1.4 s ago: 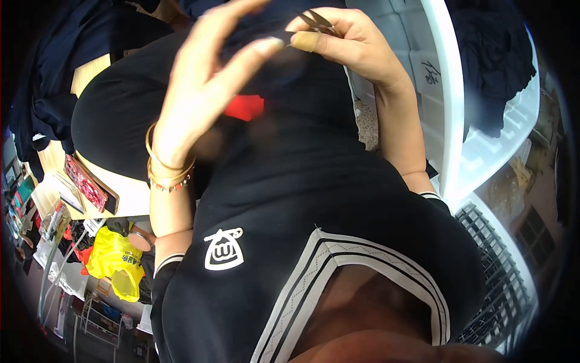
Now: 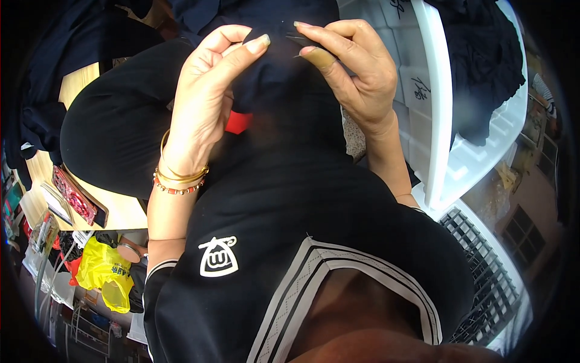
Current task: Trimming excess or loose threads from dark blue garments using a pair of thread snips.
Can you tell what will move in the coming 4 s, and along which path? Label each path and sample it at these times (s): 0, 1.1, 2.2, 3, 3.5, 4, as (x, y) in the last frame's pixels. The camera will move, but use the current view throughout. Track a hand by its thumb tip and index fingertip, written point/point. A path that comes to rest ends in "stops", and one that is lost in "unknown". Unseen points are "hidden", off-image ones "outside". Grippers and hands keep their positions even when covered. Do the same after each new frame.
dark metal thread snips: (310, 45) (394, 38) (316, 51) (330, 43) (322, 52) (326, 43)
dark blue buttoned garment: (267, 32) (280, 42) (270, 37) (277, 36) stops
left hand: (253, 44)/(252, 33) (282, 75)/(287, 41) (271, 52)/(281, 44) (274, 53)/(283, 44) (272, 58)/(283, 40) (276, 58)/(287, 43)
right hand: (302, 55)/(304, 31) (368, 43)/(367, 38) (310, 67)/(305, 37) (314, 56)/(312, 32) (306, 68)/(304, 36) (306, 63)/(302, 37)

